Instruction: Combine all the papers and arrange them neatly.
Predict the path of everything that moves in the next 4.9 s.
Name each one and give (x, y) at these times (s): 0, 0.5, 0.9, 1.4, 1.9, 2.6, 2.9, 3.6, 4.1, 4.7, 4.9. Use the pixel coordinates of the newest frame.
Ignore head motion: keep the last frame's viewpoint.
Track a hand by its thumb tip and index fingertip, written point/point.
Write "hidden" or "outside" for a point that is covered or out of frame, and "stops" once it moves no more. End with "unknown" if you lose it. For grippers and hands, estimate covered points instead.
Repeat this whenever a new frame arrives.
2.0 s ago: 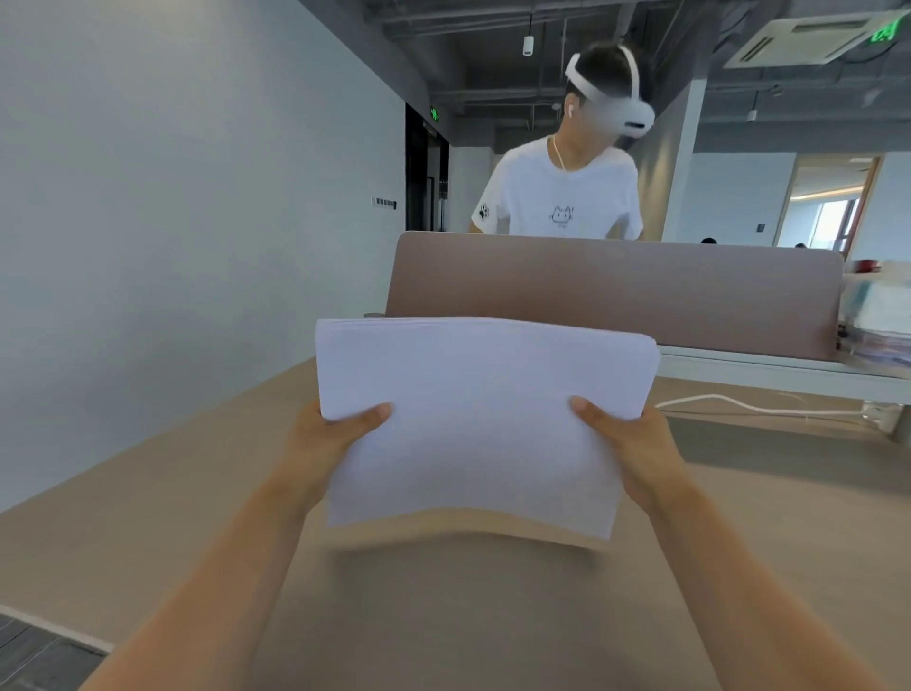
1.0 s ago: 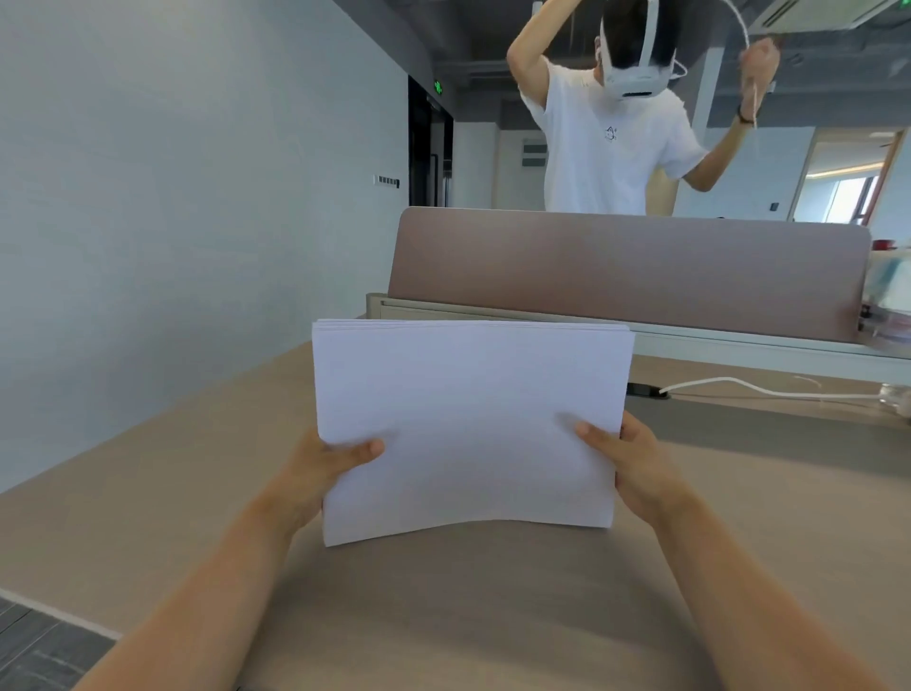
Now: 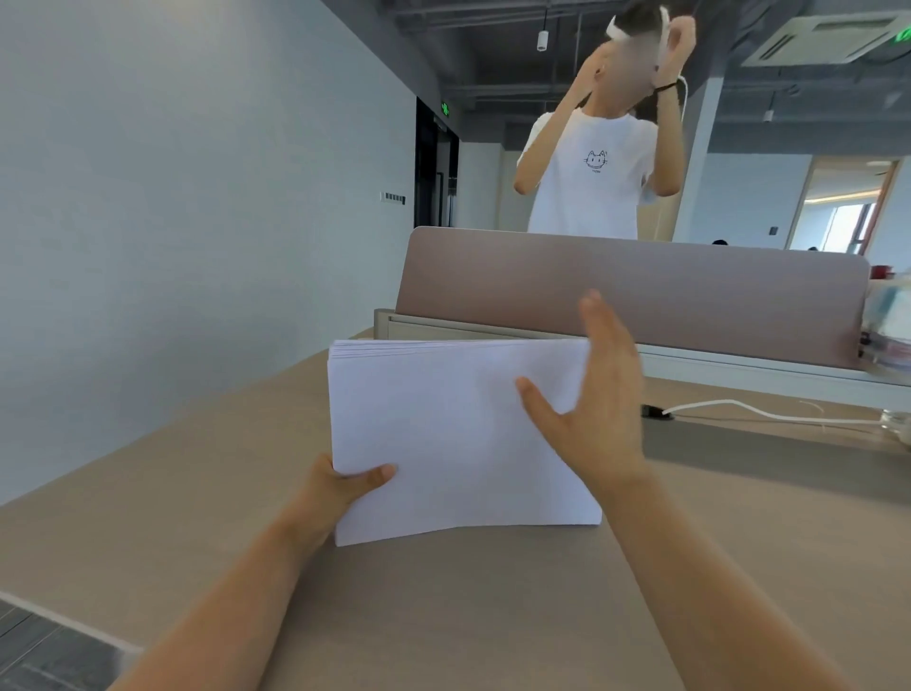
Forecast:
stack of white paper: (464, 436) (470, 435) (467, 438) (472, 441) (462, 436) (477, 445) (460, 367) (479, 413) stops
left hand: (401, 474)/(396, 447) (400, 483)/(399, 453) (398, 482)/(399, 452) (399, 472)/(399, 457) (388, 461)/(395, 457) (386, 468)/(394, 455) (373, 399)/(346, 365) (427, 366)/(411, 341) (413, 364)/(420, 342) (368, 370)/(384, 388) (369, 350)/(415, 355)
right hand: (517, 366)/(589, 292) (416, 400)/(422, 308) (335, 406)/(340, 317) (306, 420)/(292, 323) (336, 417)/(326, 329) (452, 408)/(477, 375) (491, 323)/(509, 325) (544, 366)/(541, 352) (550, 364)/(545, 344) (541, 368)/(543, 354) (538, 374)/(535, 355)

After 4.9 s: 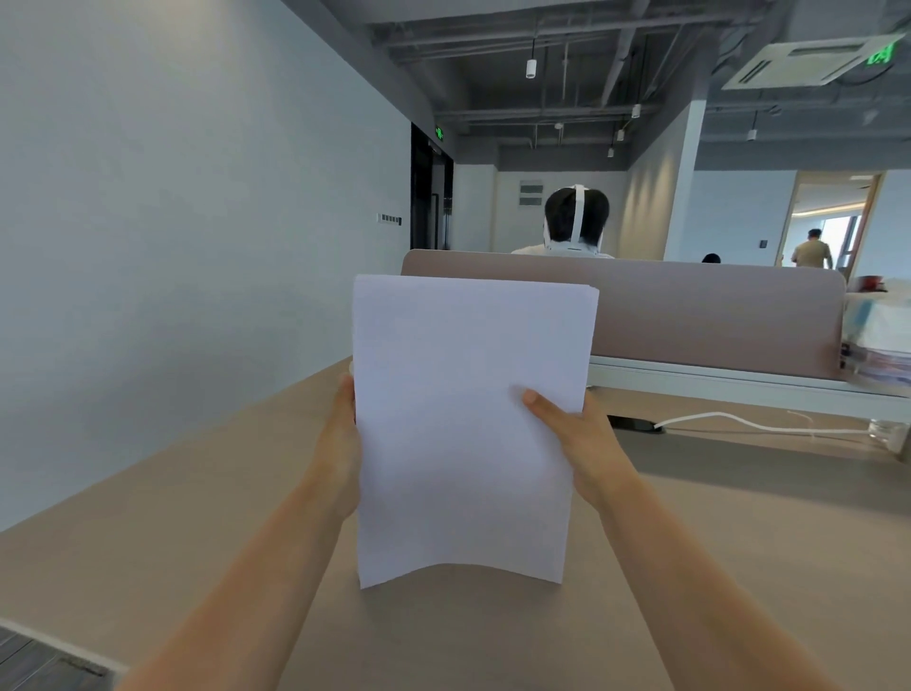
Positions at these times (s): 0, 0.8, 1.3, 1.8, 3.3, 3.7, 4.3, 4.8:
stack of white paper: (468, 429) (471, 430) (470, 431) (471, 431) (457, 437) (475, 428) (479, 467) (477, 463)
left hand: (362, 372)/(406, 376) (373, 276)/(385, 280) (367, 227)/(385, 273) (413, 447)/(416, 418) (409, 453)/(411, 440) (350, 433)/(365, 400) (395, 477)/(395, 441) (397, 485)/(396, 443)
right hand: (523, 392)/(521, 373) (586, 282)/(567, 272) (545, 290)/(541, 301) (511, 435)/(515, 403) (426, 352)/(450, 321) (558, 372)/(562, 371) (555, 456)/(561, 442) (555, 457)/(558, 433)

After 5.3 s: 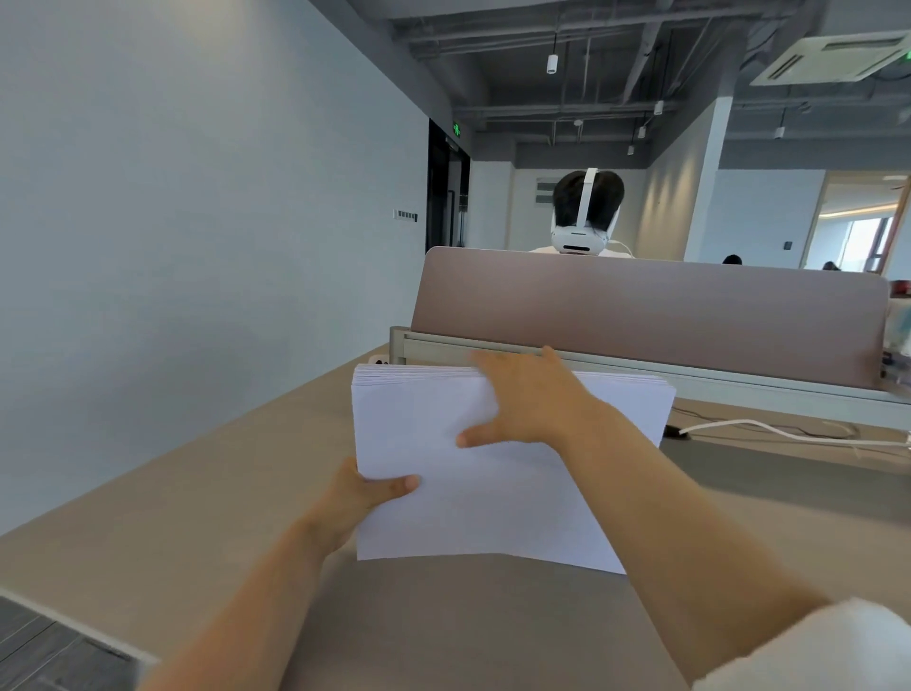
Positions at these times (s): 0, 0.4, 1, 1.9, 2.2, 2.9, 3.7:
stack of white paper: (503, 464) (502, 463) (506, 469) (544, 419) (533, 424) (419, 484) (376, 423)
left hand: (426, 489)/(424, 452) (427, 491)/(425, 455) (421, 496)/(419, 468) (466, 415)/(463, 382) (495, 495)/(478, 470) (376, 503)/(354, 504) (345, 433)/(315, 426)
right hand: (448, 431)/(466, 340) (441, 430)/(442, 363) (488, 427)/(514, 397) (585, 428)/(594, 421) (572, 468)/(574, 448) (448, 490)/(464, 501) (411, 437)/(412, 436)

